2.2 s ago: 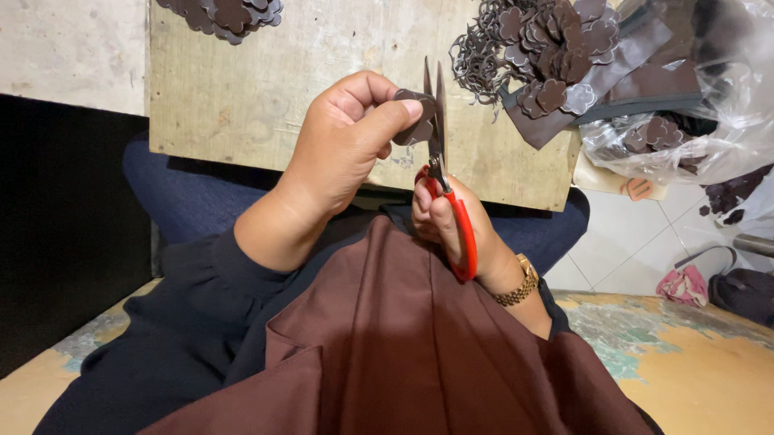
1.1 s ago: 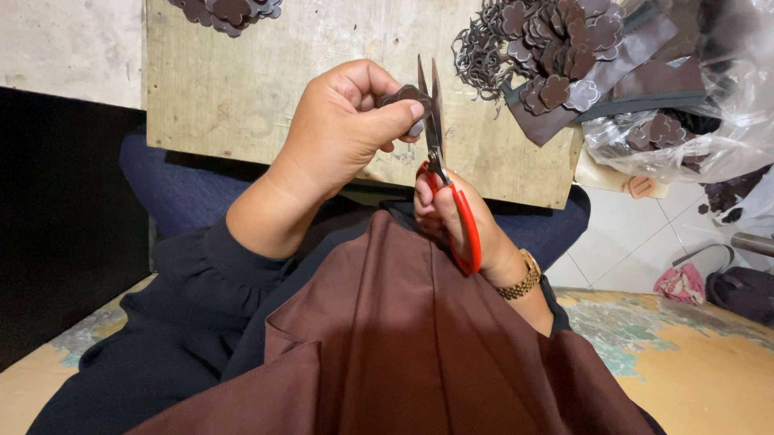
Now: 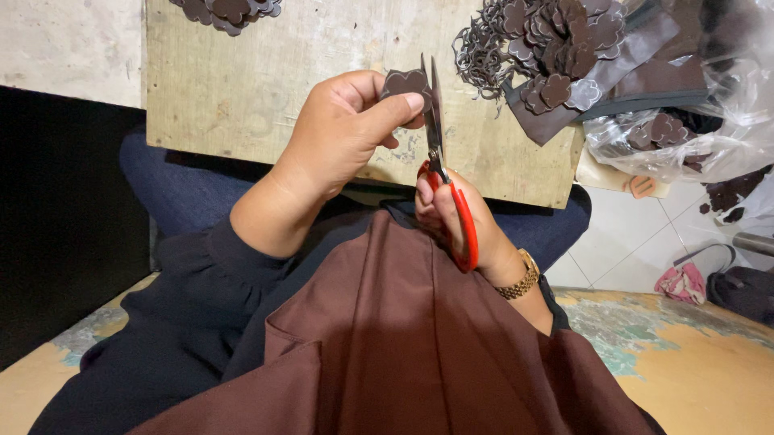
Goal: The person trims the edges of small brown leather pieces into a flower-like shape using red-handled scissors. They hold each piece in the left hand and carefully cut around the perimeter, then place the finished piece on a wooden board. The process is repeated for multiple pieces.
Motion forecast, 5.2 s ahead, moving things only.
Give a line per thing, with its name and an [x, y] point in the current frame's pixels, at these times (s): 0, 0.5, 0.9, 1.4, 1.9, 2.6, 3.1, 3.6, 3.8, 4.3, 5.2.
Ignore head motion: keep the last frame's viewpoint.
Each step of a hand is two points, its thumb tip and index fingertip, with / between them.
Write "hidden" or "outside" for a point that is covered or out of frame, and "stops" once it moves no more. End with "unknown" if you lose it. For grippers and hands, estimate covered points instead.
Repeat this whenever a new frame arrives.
small brown leather flower piece: [406, 94] [405, 105] [403, 104] [404, 103] [402, 105] [406, 111] [409, 114] [414, 121] [413, 118] [422, 120] [414, 120]
left hand: [415, 103]/[414, 110] [416, 115]/[413, 122] [412, 113]/[412, 120] [410, 114]/[412, 116] [408, 109]/[412, 114] [413, 118]/[412, 125] [413, 121]/[409, 119] [420, 128]/[413, 127] [418, 123]/[415, 120] [423, 125]/[422, 124] [422, 121]/[416, 114]
right hand: [441, 188]/[424, 201] [444, 196]/[423, 203] [445, 196]/[425, 205] [440, 203]/[416, 205] [439, 194]/[419, 206] [442, 199]/[418, 208] [442, 210]/[411, 202] [448, 211]/[407, 204] [451, 207]/[408, 203] [452, 201]/[409, 177] [447, 212]/[404, 192]

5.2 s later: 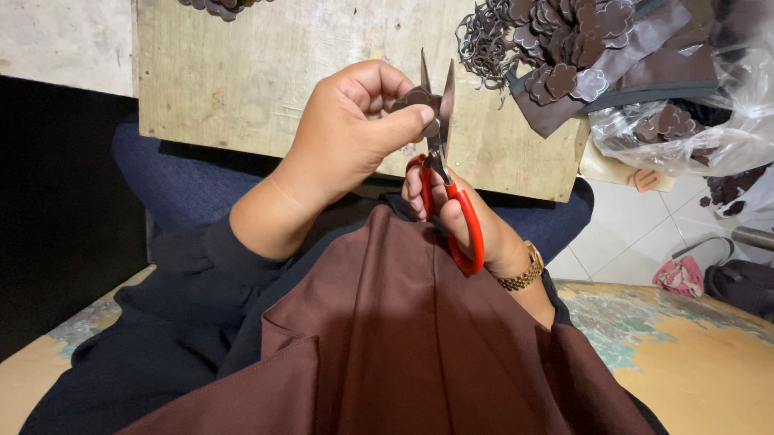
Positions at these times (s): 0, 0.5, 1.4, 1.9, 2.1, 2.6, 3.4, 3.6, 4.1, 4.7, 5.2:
small brown leather flower piece: [417, 111] [427, 114] [434, 114] [431, 113] [428, 112] [414, 106] [412, 109] [413, 110] [408, 109] stops
left hand: [425, 111]/[419, 105] [427, 109]/[423, 107] [432, 106]/[429, 107] [428, 106]/[423, 105] [425, 105]/[418, 102] [413, 97]/[404, 98] [414, 100]/[412, 107] stops
right hand: [451, 207]/[406, 186] [466, 211]/[412, 197] [455, 178]/[427, 185] [453, 180]/[428, 189] [449, 181]/[427, 192] [447, 185]/[427, 194] [444, 187]/[412, 189] [444, 186]/[416, 190] [442, 184]/[421, 192] [451, 194]/[415, 197] [446, 187]/[423, 196]

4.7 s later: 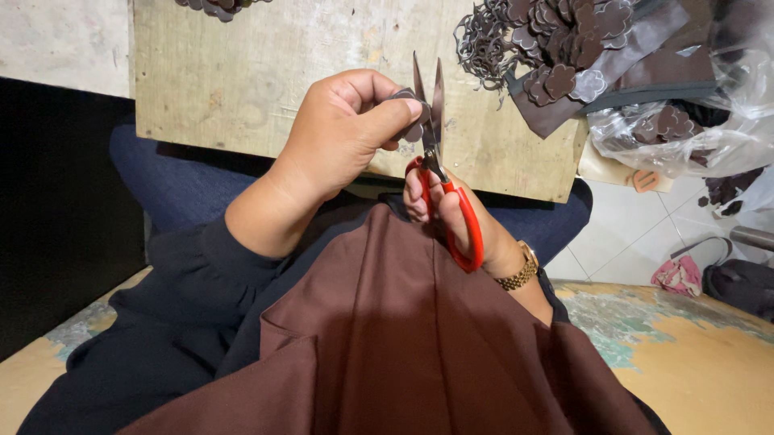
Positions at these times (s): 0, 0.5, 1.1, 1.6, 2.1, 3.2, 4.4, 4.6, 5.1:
small brown leather flower piece: [409, 114] [406, 114] [391, 103] [397, 105] [401, 106] [402, 97] stops
left hand: [413, 104]/[411, 110] [410, 105]/[410, 111] [403, 100]/[409, 86] [407, 110]/[405, 68] [411, 112]/[405, 73] [408, 107]/[393, 80] [412, 105]/[381, 83] [412, 106]/[378, 84] [402, 100]/[376, 79]
right hand: [451, 196]/[414, 198] [445, 189]/[422, 198] [446, 186]/[419, 189] [440, 195]/[407, 190] [439, 195]/[409, 193] [439, 198]/[400, 181] [440, 196]/[404, 190] [434, 186]/[414, 197] [437, 188]/[416, 199]

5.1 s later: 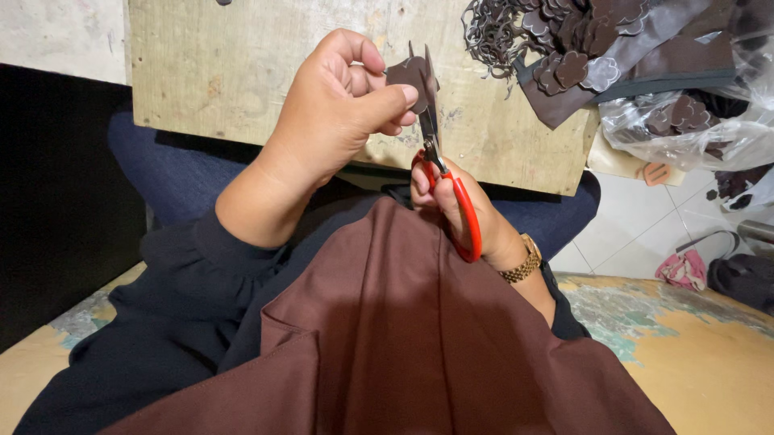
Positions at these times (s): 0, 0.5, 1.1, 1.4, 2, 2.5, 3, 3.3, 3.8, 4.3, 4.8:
small brown leather flower piece: [408, 85] [408, 92] [410, 94] [409, 97] [408, 102] [415, 107] [416, 109] [418, 107] [427, 102] [428, 98] [410, 96]
left hand: [407, 88]/[380, 66] [409, 98]/[379, 74] [412, 100]/[381, 79] [412, 104]/[379, 83] [413, 109]/[402, 93] [417, 112]/[413, 106] [418, 110]/[418, 109] [416, 106]/[415, 110] [423, 99]/[421, 105] [426, 95]/[421, 104] [410, 91]/[409, 95]
right hand: [442, 181]/[421, 191] [446, 185]/[418, 190] [445, 192]/[409, 186] [446, 191]/[413, 190] [446, 201]/[400, 180] [459, 207]/[395, 176] [449, 187]/[402, 162] [459, 200]/[395, 176] [450, 175]/[415, 176] [445, 165]/[419, 177] [439, 174]/[418, 183]

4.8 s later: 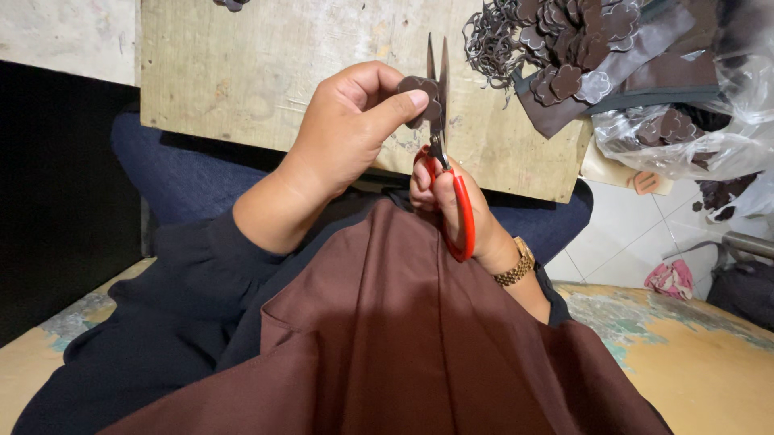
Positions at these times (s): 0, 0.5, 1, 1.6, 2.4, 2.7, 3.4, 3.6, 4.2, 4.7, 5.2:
small brown leather flower piece: [418, 101] [414, 104] [416, 105] [404, 98] [397, 93] [406, 82] [416, 85] [414, 85] stops
left hand: [419, 97]/[417, 101] [416, 99]/[413, 105] [417, 101]/[416, 106] [406, 98]/[403, 99] [402, 89]/[401, 93] [408, 89]/[407, 92] [420, 96]/[415, 105] [418, 94]/[413, 103] [416, 91]/[419, 100] [412, 92]/[414, 104] [413, 92]/[412, 104]

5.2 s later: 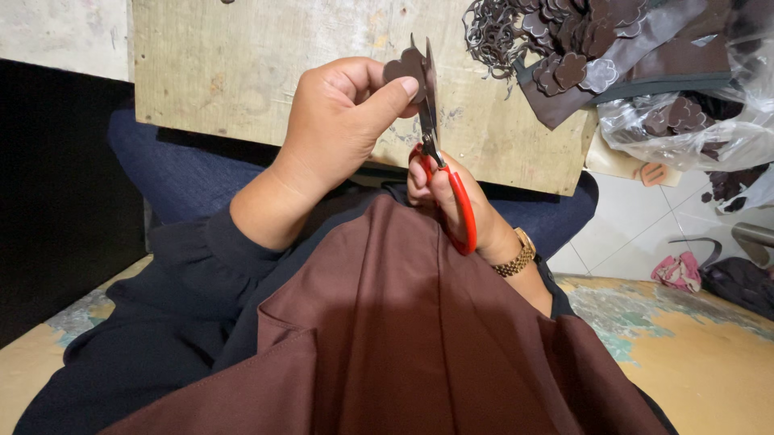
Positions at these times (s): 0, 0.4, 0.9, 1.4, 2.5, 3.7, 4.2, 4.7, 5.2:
small brown leather flower piece: [405, 75] [410, 82] [409, 81] [408, 87] [416, 97] [420, 107] [418, 101] [407, 102] [401, 99]
left hand: [409, 84]/[408, 96] [414, 88]/[413, 100] [412, 88]/[413, 102] [410, 95]/[410, 106] [418, 104]/[413, 103] [417, 105]/[412, 102] [417, 97]/[412, 92] [407, 95]/[402, 89] [404, 92]/[401, 86]
right hand: [439, 171]/[418, 183] [448, 175]/[421, 180] [442, 172]/[421, 182] [446, 176]/[412, 181] [448, 181]/[403, 178] [452, 179]/[401, 174] [440, 166]/[416, 176] [435, 173]/[418, 183] [432, 172]/[417, 186]

